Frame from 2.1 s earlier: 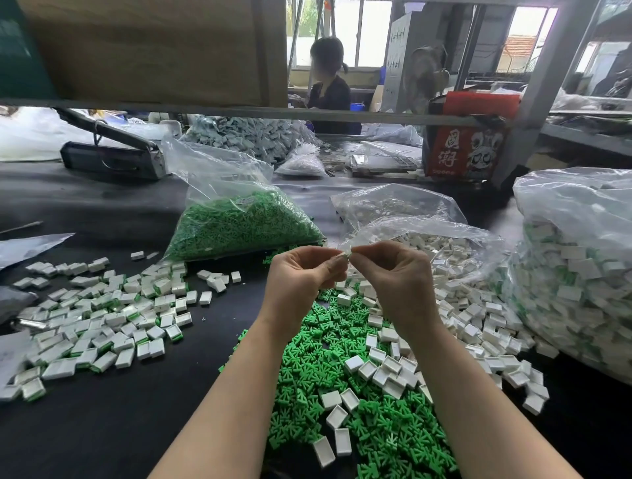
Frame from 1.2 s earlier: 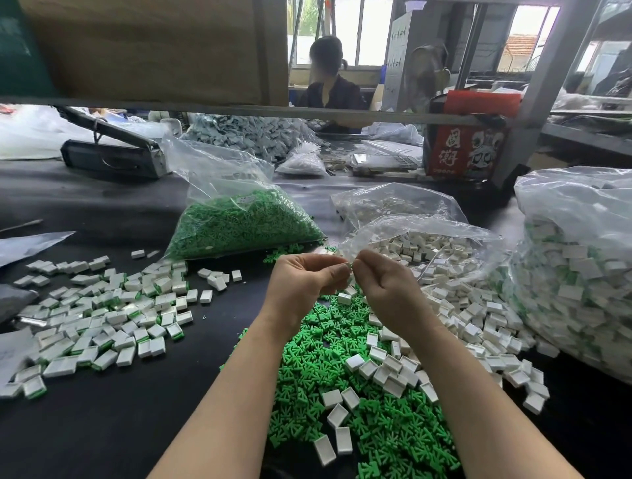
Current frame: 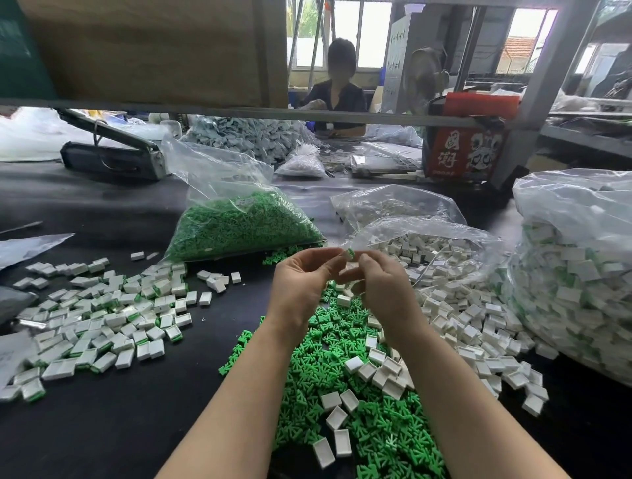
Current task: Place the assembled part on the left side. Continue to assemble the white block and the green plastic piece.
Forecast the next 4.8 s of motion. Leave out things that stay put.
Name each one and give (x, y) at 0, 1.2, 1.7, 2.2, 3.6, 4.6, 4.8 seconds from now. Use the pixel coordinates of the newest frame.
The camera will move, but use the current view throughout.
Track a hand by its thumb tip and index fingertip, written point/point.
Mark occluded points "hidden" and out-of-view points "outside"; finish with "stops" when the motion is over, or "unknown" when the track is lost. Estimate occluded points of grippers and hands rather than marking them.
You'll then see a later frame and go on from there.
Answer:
left hand: (351, 256)/(349, 252) (353, 258)/(361, 263) (352, 266)/(360, 271) (351, 270)/(361, 273) (269, 269)/(264, 268) (336, 288)/(336, 291) (340, 276)/(346, 288)
right hand: (363, 255)/(343, 260) (344, 263)/(328, 273) (344, 267)/(325, 279) (344, 269)/(328, 287) (362, 267)/(350, 286) (340, 295)/(342, 290) (342, 285)/(337, 279)

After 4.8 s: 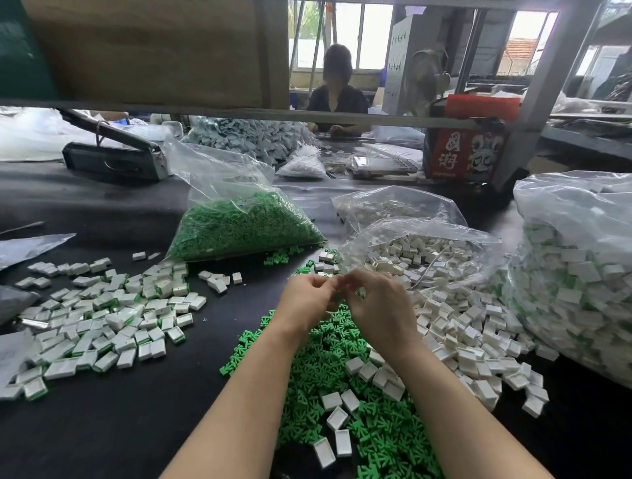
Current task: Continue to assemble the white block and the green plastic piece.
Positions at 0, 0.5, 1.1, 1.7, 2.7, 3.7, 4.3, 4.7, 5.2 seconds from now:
small white plastic block: hidden (340, 268) (326, 260) (322, 257) (343, 261) (341, 262) (348, 266) stops
small green plastic piece: hidden hidden hidden hidden (359, 255) (347, 261) (352, 265) hidden hidden
left hand: (341, 277)/(347, 289) (342, 270)/(345, 267) (329, 267)/(328, 253) (315, 248)/(330, 260) (345, 263)/(342, 259) (343, 267)/(341, 262) (346, 270)/(344, 264) (348, 274)/(349, 269) (350, 279)/(348, 274)
right hand: (343, 286)/(338, 280) (328, 334)/(334, 317) (323, 335)/(319, 316) (329, 307)/(332, 305) (362, 255)/(360, 254) (351, 264)/(349, 259) (353, 258)/(352, 284) (349, 266)/(351, 286) (348, 268)/(344, 283)

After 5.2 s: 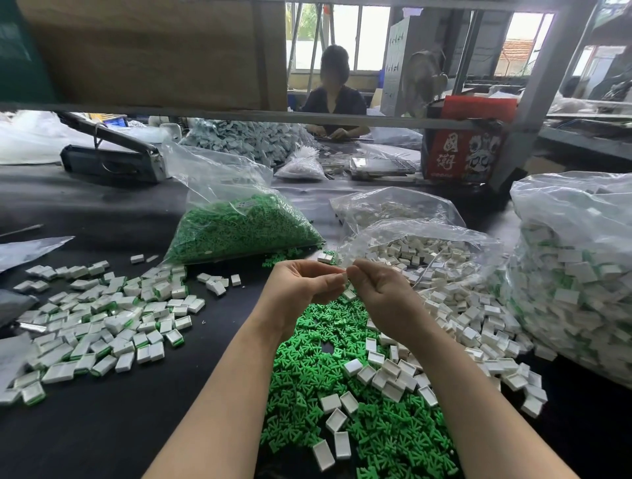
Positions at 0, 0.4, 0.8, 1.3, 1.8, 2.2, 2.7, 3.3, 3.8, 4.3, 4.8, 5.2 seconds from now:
left hand: (347, 280)/(346, 275) (346, 287)/(347, 279) (347, 283)/(347, 275) (338, 268)/(336, 266) (342, 267)/(335, 263) (341, 267)/(336, 262) (347, 265)/(346, 261) (343, 269)/(343, 265) (347, 274)/(347, 272) (341, 274)/(342, 293) (343, 280)/(340, 296) (344, 286)/(343, 301)
right hand: (345, 269)/(342, 285) (344, 275)/(340, 286) (345, 270)/(349, 292) (365, 254)/(354, 271) (342, 271)/(345, 265) (345, 266)/(344, 260) (355, 255)/(353, 258) (348, 261)/(348, 267) (355, 268)/(358, 293) (353, 273)/(360, 288) (347, 281)/(353, 297) (346, 284)/(349, 301)

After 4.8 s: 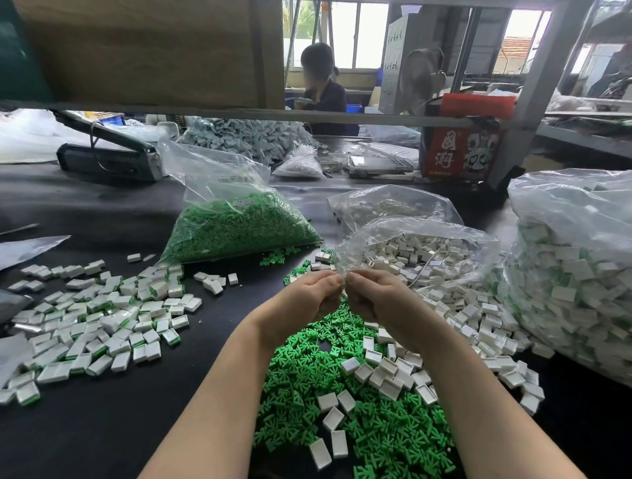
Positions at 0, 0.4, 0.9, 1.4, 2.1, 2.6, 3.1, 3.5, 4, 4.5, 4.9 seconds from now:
left hand: (340, 279)/(337, 294) (341, 284)/(340, 299) (343, 288)/(337, 305) (343, 291)/(351, 305) (344, 268)/(356, 281) (336, 257)/(348, 265) (349, 258)/(355, 250) (350, 258)/(351, 263) (346, 260)/(354, 254) (341, 268)/(352, 262) (346, 267)/(353, 262)
right hand: (344, 279)/(349, 295) (343, 282)/(346, 299) (342, 288)/(350, 305) (339, 291)/(345, 306) (344, 270)/(342, 289) (358, 256)/(346, 271) (355, 245)/(320, 265) (345, 251)/(316, 256) (342, 257)/(321, 275) (336, 265)/(318, 272) (334, 265)/(315, 269)

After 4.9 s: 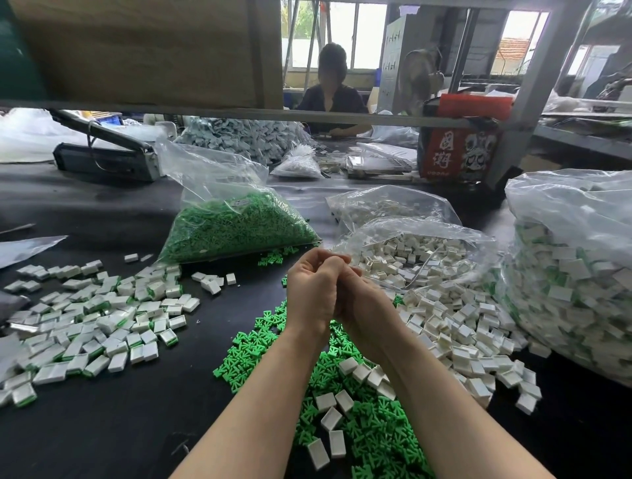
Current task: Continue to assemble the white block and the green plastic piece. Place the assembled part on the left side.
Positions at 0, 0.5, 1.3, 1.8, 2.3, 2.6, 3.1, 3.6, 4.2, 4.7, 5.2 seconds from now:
small white plastic block: hidden hidden hidden hidden (305, 293) (305, 293) (305, 293) hidden hidden (330, 260) (334, 256)
left hand: (345, 267)/(353, 263) (347, 268)/(355, 265) (341, 261)/(355, 254) (345, 262)/(351, 238) (304, 266)/(307, 255) (206, 290)/(209, 286) (259, 277)/(261, 267) (305, 296)/(306, 294) (318, 275)/(322, 276) (336, 265)/(334, 255) (338, 263)/(341, 251)
right hand: (333, 265)/(314, 269) (332, 266)/(313, 269) (351, 246)/(322, 272) (352, 254)/(343, 269) (347, 266)/(342, 287) (368, 269)/(363, 281) (326, 315)/(325, 298) (325, 314)/(326, 305) (338, 280)/(339, 279) (348, 265)/(350, 259) (343, 266)/(344, 260)

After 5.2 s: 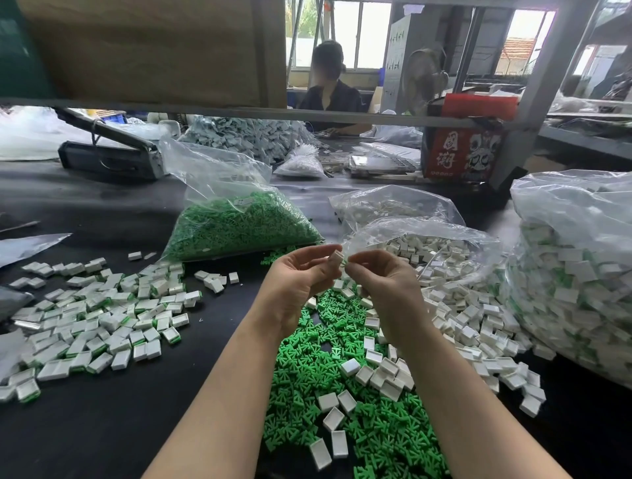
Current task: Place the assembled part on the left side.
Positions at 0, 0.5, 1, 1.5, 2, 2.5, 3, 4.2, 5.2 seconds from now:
small white plastic block: (338, 256) (336, 257) (345, 258) (346, 259) (346, 258) (351, 261) (354, 260) (354, 272) hidden
left hand: (342, 263)/(344, 251) (339, 263)/(339, 256) (350, 261)/(351, 258) (346, 266)/(345, 256) (350, 265)/(349, 258) (354, 264)/(352, 260) (357, 266)/(353, 262) (358, 273)/(361, 297) (356, 276)/(375, 298)
right hand: (346, 266)/(347, 260) (360, 256)/(359, 249) (359, 250)/(360, 249) (361, 249)/(362, 247) (358, 252)/(358, 248) (358, 253)/(359, 247) (360, 255)/(362, 253) (359, 261)/(355, 287) (362, 272)/(358, 293)

